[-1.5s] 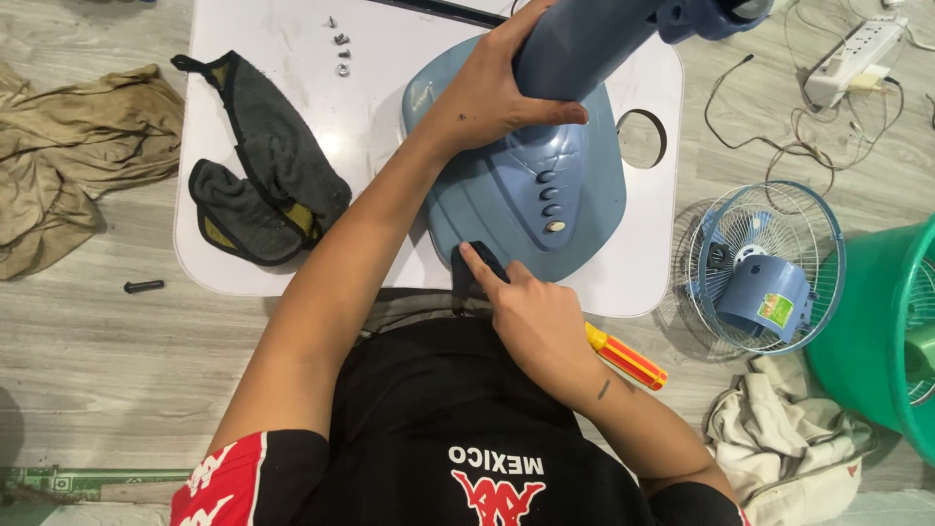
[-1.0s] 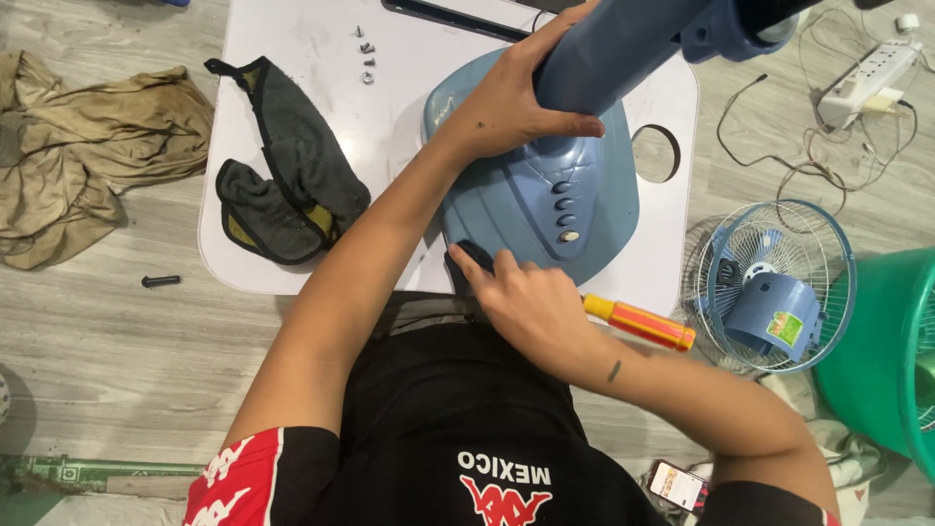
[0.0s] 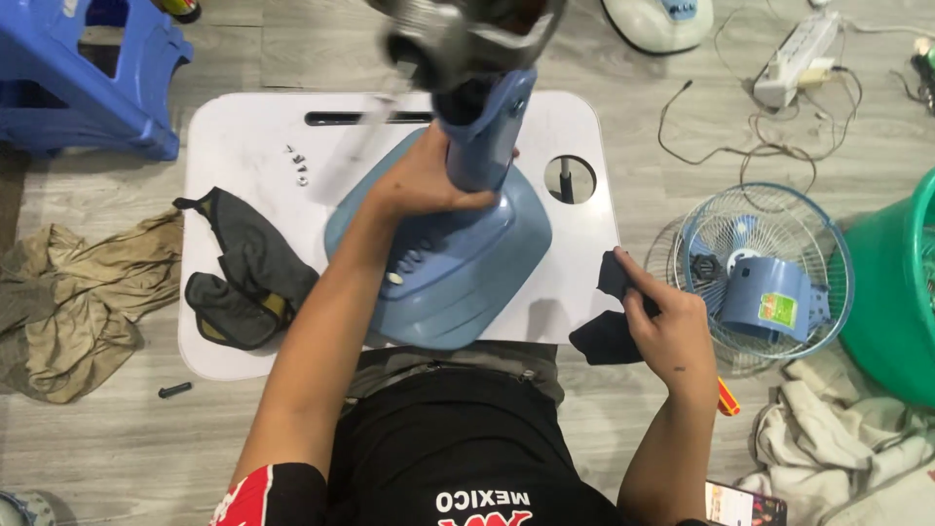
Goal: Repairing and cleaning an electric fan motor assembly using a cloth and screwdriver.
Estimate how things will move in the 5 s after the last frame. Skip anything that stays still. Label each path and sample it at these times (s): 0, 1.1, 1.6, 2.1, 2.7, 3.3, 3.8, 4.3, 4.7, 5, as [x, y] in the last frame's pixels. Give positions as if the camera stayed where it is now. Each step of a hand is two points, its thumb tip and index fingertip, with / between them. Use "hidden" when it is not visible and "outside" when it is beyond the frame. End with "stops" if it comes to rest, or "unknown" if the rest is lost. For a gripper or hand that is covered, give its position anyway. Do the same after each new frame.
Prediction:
blue fan stand with exposed motor: [470, 164] [474, 175] [444, 174] [455, 182] [453, 181] [454, 181] [457, 184] [457, 183] [463, 173] [461, 154]
black cloth: [611, 321] [530, 264] [494, 269] [504, 251] [504, 253] [516, 229] [505, 255] [501, 282] [516, 265] [508, 264]
red and yellow screwdriver: [723, 394] [650, 335] [628, 323] [649, 324] [644, 323] [646, 292] [635, 333] [631, 370] [648, 346] [636, 372]
left hand: [495, 205]/[488, 123] [520, 209]/[510, 161] [461, 230]/[487, 127] [470, 237]/[499, 146] [469, 234]/[499, 147] [467, 229]/[495, 155] [473, 236]/[494, 162] [480, 236]/[490, 156] [516, 207]/[488, 145] [527, 152]/[474, 104]
right hand: [632, 299]/[614, 254] [542, 273]/[531, 242] [510, 286]/[498, 246] [528, 272]/[511, 223] [528, 270]/[512, 223] [535, 240]/[517, 202] [525, 267]/[513, 220] [525, 299]/[511, 255] [541, 278]/[522, 240] [531, 277]/[510, 229]

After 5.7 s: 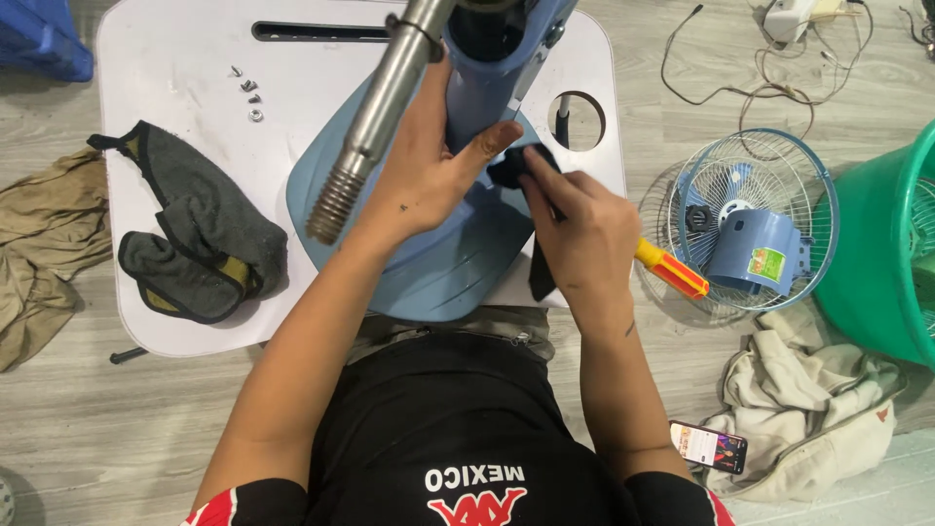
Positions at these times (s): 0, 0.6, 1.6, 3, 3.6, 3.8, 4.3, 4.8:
black cloth: [519, 168] [507, 165] [485, 181] [502, 173] [498, 186] [518, 188] [507, 200] [486, 178]
red and yellow screwdriver: [654, 260] [646, 264] [638, 265] [630, 277] [638, 287] [643, 290] [657, 298] [654, 299]
left hand: [522, 135]/[474, 34] [520, 137]/[481, 34] [519, 137]/[487, 46] [478, 161]/[439, 62] [479, 161]/[442, 63] [494, 129]/[445, 39] [485, 150]/[451, 51] [469, 167]/[465, 65]
right hand: [531, 182]/[531, 152] [522, 175]/[514, 146] [511, 184]/[505, 157] [513, 192]/[507, 146] [511, 195]/[505, 148] [526, 180]/[529, 123] [519, 187]/[511, 134] [504, 201]/[496, 149]

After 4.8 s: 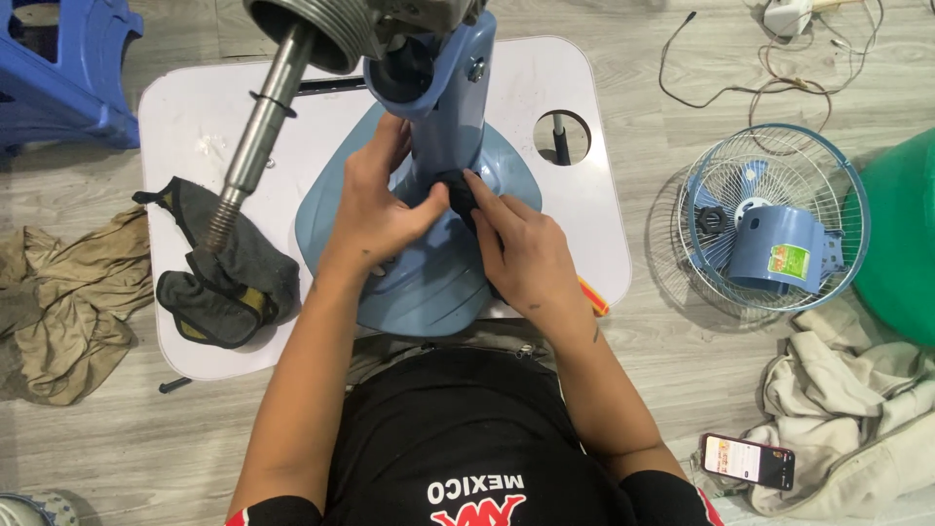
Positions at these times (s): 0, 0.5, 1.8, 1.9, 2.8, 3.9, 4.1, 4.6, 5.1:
blue fan stand with exposed motor: [444, 149] [448, 148] [448, 149] [448, 149] [448, 149] [448, 149] [448, 149] [445, 101] [454, 121]
black cloth: [460, 197] [455, 207] [474, 249] [480, 262] [479, 258] [507, 234] [562, 219] [623, 119] [658, 106]
red and yellow screwdriver: [590, 295] [577, 305] [491, 232] [532, 251] [547, 82] [531, 81] stops
left hand: [442, 189]/[424, 100] [434, 195]/[420, 94] [427, 205]/[439, 203] [419, 204]/[426, 205] [408, 220]/[409, 206] [462, 187]/[467, 174] [437, 160]/[388, 112] [521, 110]/[477, 57] [518, 162]/[508, 80]
right hand: [480, 216]/[466, 170] [473, 222]/[461, 176] [499, 257]/[484, 213] [522, 262]/[511, 218] [552, 89]/[541, 71] [522, 250]/[520, 231] [579, 227]/[581, 196] [634, 173]/[676, 82] [668, 131]/[702, 98]

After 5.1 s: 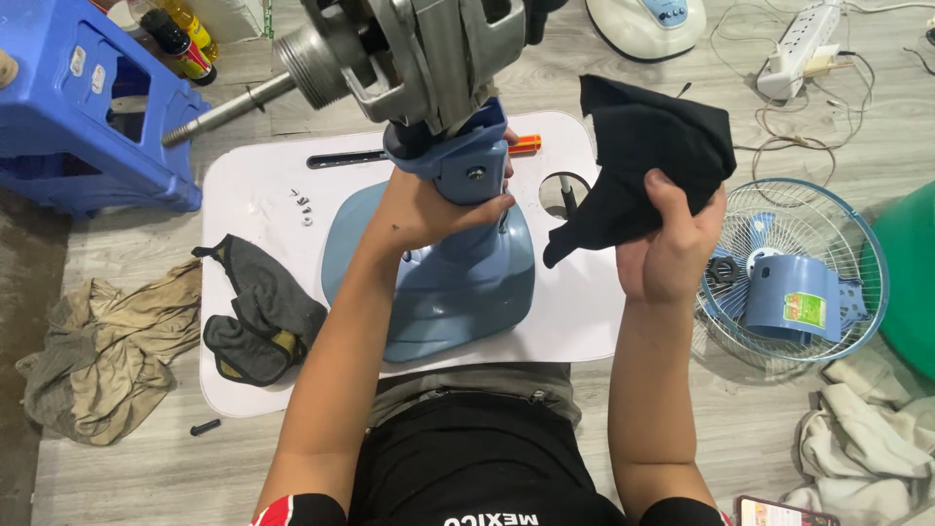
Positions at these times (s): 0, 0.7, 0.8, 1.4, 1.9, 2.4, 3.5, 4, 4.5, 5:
black cloth: [646, 161] [524, 107] [522, 109] [547, 116] [540, 147] [573, 122] [451, 217] [453, 208] [448, 199] [447, 194]
left hand: [520, 211]/[509, 144] [499, 215]/[491, 150] [500, 216]/[492, 153] [503, 216]/[492, 151] [502, 220]/[493, 152] [508, 218]/[499, 171] unknown
right hand: [657, 182]/[684, 153] [528, 141]/[502, 120] [522, 143]/[516, 135] [515, 147]/[522, 132] [523, 163]/[514, 111] [578, 122]/[558, 118] [497, 138]/[497, 100] [485, 122]/[483, 93] [460, 130]/[455, 111] [470, 127]/[478, 132]

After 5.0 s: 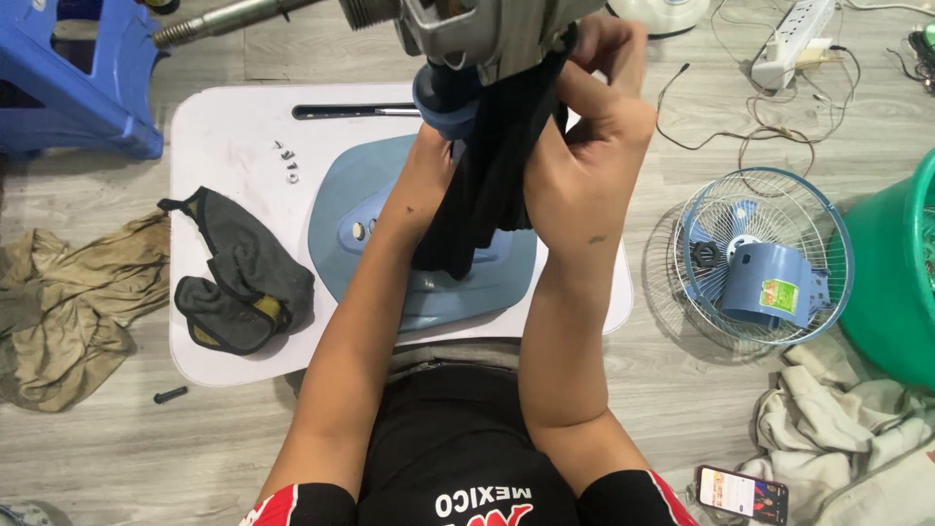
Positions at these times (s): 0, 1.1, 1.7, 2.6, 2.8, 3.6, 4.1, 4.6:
blue fan stand with exposed motor: hidden hidden hidden [468, 135] [484, 147] [466, 129] [464, 131] [495, 155]
black cloth: [489, 161] [485, 167] [492, 168] [528, 158] [591, 147] [518, 161] [511, 170] [718, 152]
right hand: [522, 89]/[529, 95] [529, 91]/[532, 90] [531, 94]/[544, 102] [588, 75]/[572, 92] [630, 72]/[606, 75] [539, 81]/[538, 97] [523, 106]/[529, 99] [745, 107]/[765, 87]

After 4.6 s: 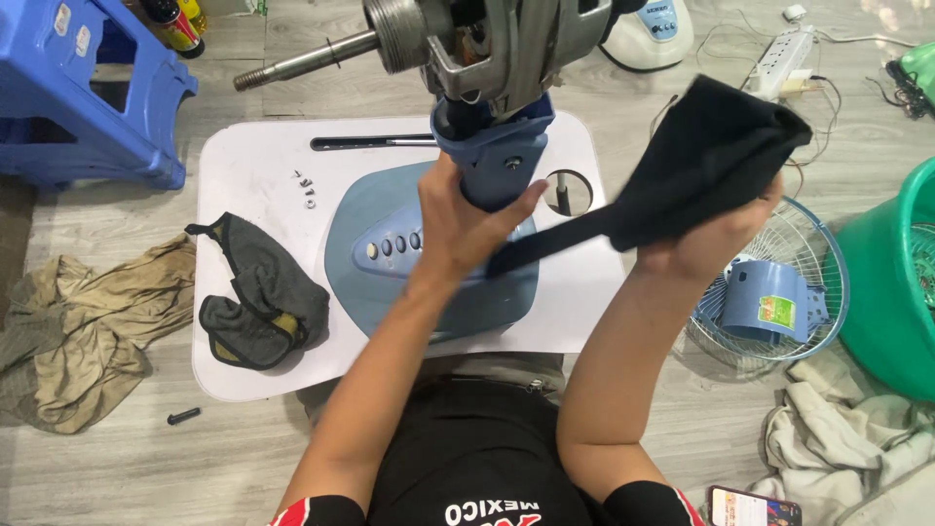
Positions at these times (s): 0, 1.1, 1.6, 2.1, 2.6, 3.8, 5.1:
blue fan stand with exposed motor: [494, 169] [483, 199] [475, 196] [472, 140] [472, 137] [481, 146] [545, 130]
black cloth: [701, 164] [644, 198] [588, 276] [498, 192] [491, 196] [494, 219] [470, 263]
left hand: [547, 187]/[504, 151] [499, 253]/[508, 211] [503, 251]/[501, 220] [500, 231]/[491, 194] [502, 237]/[485, 199] [506, 246]/[499, 191] [529, 134]/[563, 67]
right hand: [723, 122]/[740, 104] [736, 192]/[754, 161] [605, 313]/[625, 264] [498, 228]/[497, 174] [506, 226]/[496, 183] [516, 231]/[504, 198] [520, 174]/[518, 198]

